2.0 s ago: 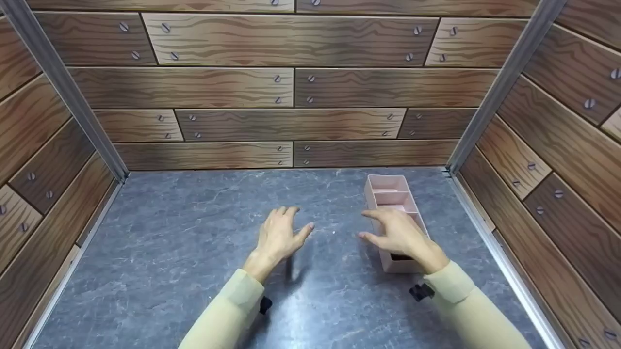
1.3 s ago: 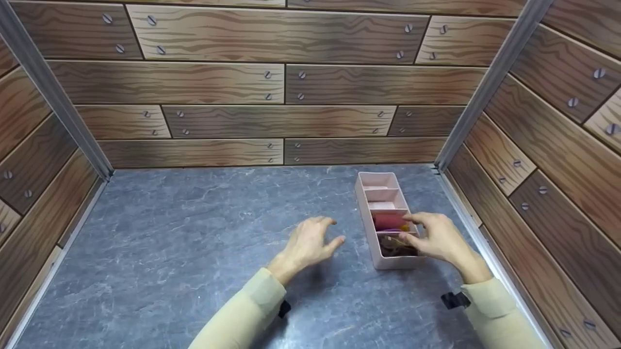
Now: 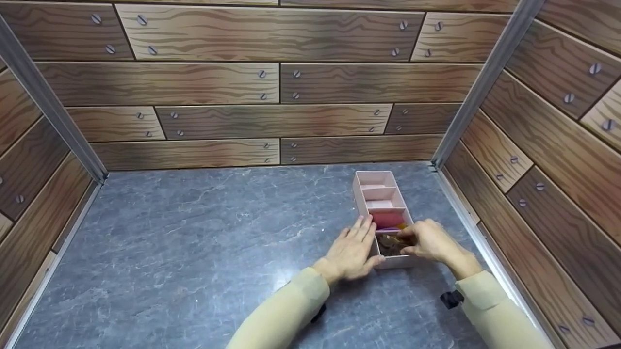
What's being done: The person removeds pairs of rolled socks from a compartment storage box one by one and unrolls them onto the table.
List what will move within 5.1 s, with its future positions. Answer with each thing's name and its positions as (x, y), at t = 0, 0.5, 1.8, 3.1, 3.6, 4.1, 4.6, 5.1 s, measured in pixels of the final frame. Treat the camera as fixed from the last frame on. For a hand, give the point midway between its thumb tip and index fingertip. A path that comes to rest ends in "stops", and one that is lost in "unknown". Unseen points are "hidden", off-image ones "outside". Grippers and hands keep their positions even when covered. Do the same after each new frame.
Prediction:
yellow and brown plaid sock: (392, 245) (391, 245) (391, 243) (382, 229) (341, 227) (307, 239) (303, 248) (304, 249)
right hand: (404, 247) (403, 250) (407, 250) (397, 228) (356, 227) (326, 238) (321, 245) (315, 250)

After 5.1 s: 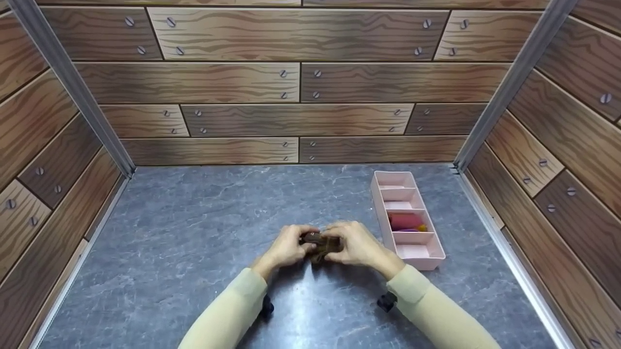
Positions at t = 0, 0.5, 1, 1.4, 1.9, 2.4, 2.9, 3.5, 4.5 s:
left hand: (327, 240) (325, 236) (321, 251) (330, 279) (333, 289) unknown
right hand: (332, 248) (333, 247) (331, 239) (331, 233) (329, 227) (327, 229) (327, 223) (327, 216) (328, 212)

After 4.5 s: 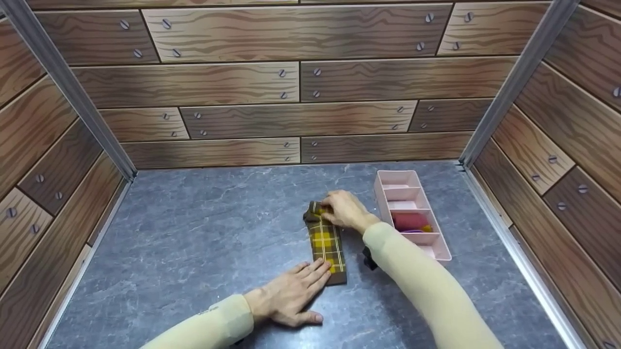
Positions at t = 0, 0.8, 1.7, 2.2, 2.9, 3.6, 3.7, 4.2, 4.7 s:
right hand: (331, 213) (336, 203) (339, 198) (339, 199) (343, 191) (339, 197) (340, 197) (337, 194) (333, 213)

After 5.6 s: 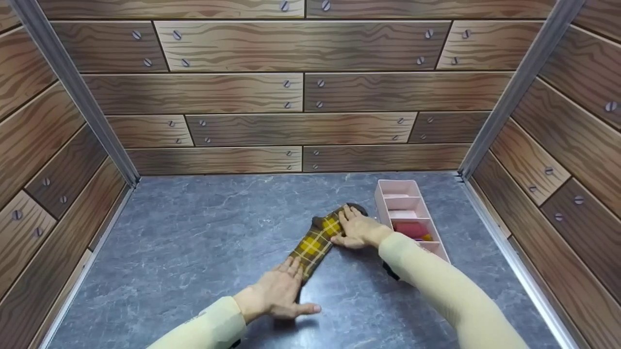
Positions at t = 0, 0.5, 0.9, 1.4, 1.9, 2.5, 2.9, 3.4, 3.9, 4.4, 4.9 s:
yellow and brown plaid sock: (316, 242) (317, 232) (321, 235) (323, 238) (325, 240) (326, 249) (324, 255) (324, 259) (320, 254) (324, 253) (326, 253)
left hand: (321, 287) (311, 263) (309, 259) (310, 251) (311, 239) (313, 228) (319, 228) (325, 228) (307, 215) (313, 214) (318, 213)
right hand: (344, 227) (347, 240) (349, 247) (352, 254) (356, 264) (345, 297) (332, 320) (319, 326) (338, 295) (344, 302) (346, 299)

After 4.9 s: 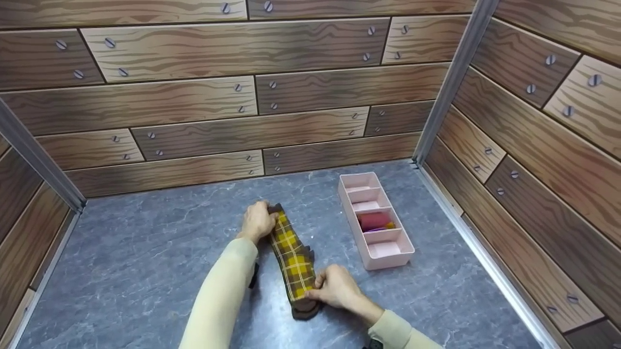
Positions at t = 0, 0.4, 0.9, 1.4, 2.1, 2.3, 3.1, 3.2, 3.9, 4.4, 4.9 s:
yellow and brown plaid sock: (293, 254) (291, 247) (297, 241) (318, 240) (332, 237) stops
left hand: (284, 215) (283, 204) (290, 192) (307, 198) (317, 207) (316, 208) (317, 206) (319, 206) (350, 224) (371, 241) (377, 241)
right hand: (320, 296) (318, 286) (325, 282) (348, 288) (358, 292) (358, 292) (372, 275) (374, 269) (391, 234) (390, 228) (389, 226)

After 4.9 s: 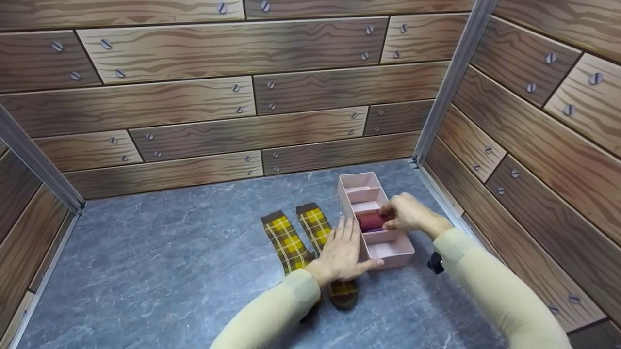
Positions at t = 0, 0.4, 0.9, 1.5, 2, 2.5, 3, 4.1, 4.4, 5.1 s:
rolled red and purple socks: (373, 222) (372, 223) (371, 224) (373, 223) (374, 216) (376, 212) (347, 221) (251, 263) (240, 270) (239, 270)
right hand: (388, 226) (386, 227) (384, 229) (385, 227) (388, 217) (390, 213) (362, 223) (269, 259) (256, 262) (260, 283)

